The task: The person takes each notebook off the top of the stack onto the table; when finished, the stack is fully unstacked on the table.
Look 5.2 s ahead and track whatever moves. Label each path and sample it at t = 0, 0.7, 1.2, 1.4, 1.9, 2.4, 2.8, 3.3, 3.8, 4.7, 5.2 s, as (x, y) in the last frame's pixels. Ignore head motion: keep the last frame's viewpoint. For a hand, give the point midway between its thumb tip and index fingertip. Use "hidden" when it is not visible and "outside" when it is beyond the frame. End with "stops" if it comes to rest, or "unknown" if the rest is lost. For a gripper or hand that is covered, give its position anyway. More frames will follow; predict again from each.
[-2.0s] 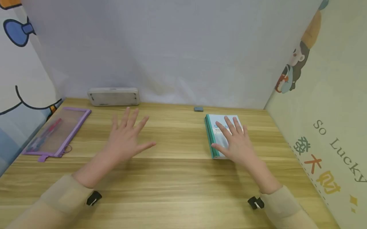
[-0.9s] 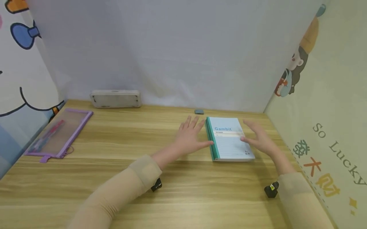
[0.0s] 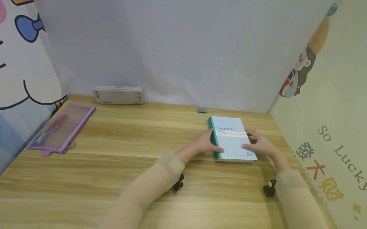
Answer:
light blue Gambit notebook: (233, 137) (235, 132) (230, 124) (226, 120) (212, 120) (198, 126) (192, 131) (191, 135) (190, 137) stops
left hand: (215, 137) (218, 132) (213, 125) (209, 122) (196, 116) (182, 120) (177, 127) (176, 131) (176, 133) (189, 131) (206, 134)
right hand: (237, 136) (240, 132) (239, 124) (235, 121) (222, 121) (209, 125) (202, 130) (200, 134) (199, 138) (216, 131) (233, 132)

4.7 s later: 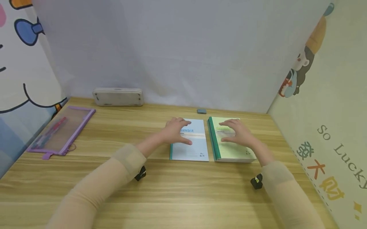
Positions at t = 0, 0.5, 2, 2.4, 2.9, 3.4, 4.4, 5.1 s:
light green Gambit notebook: (231, 137) (231, 137) (231, 138) (230, 138) (230, 135) (224, 134) (202, 123) (174, 121)
left hand: (189, 132) (205, 135) (212, 134) (212, 135) (212, 134) (206, 131) (184, 121) (158, 118)
right hand: (216, 131) (232, 132) (235, 135) (233, 137) (234, 136) (230, 134) (212, 126) (189, 126)

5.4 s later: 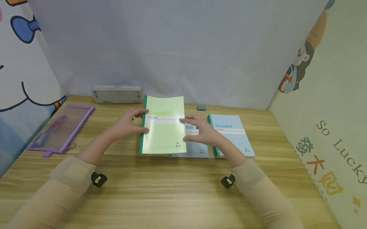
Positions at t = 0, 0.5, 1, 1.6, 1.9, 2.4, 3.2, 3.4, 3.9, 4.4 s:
light green Gambit notebook: (163, 124) (152, 130) (150, 131) stops
left hand: (149, 120) (140, 126) (140, 127) (140, 128) (143, 125) (159, 122) (189, 124) (196, 125) (210, 133) (213, 133)
right hand: (180, 128) (167, 131) (164, 132) (163, 134) (166, 131) (181, 124) (227, 126) (232, 127) (237, 131) (236, 134)

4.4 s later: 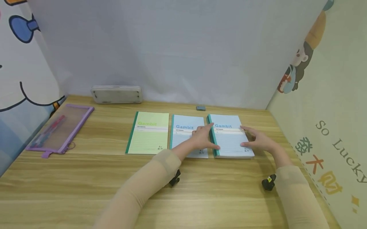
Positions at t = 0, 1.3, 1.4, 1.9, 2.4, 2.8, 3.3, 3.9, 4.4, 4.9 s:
light blue Gambit notebook: (231, 135) (232, 130) (231, 130) (227, 123) (218, 117) (209, 111) (192, 103) (161, 98) (140, 108) (122, 116)
left hand: (213, 133) (211, 130) (211, 129) (207, 121) (198, 113) (189, 106) (172, 100) (142, 95) (122, 103) (110, 109)
right hand: (235, 134) (240, 126) (240, 125) (236, 118) (227, 115) (220, 110) (207, 105) (181, 105) (158, 115) (142, 124)

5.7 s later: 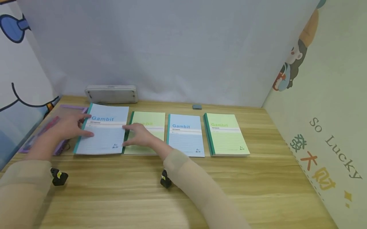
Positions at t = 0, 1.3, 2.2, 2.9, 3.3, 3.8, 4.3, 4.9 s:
left hand: (96, 124) (114, 117) (151, 110) (190, 123) (203, 127) (207, 132) stops
right hand: (124, 134) (136, 126) (190, 108) (229, 114) (234, 121) (232, 128) (231, 132) (231, 132)

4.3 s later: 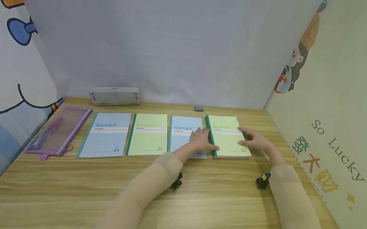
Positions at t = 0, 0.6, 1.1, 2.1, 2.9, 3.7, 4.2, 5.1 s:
light green Gambit notebook: (228, 135) (228, 135) (231, 131) (225, 117) (206, 108) (171, 114) (144, 134) (117, 173)
left hand: (210, 136) (210, 136) (212, 133) (203, 118) (184, 106) (150, 109) (125, 117) (111, 145)
right hand: (233, 133) (233, 134) (236, 130) (233, 117) (218, 109) (191, 114) (165, 131) (139, 167)

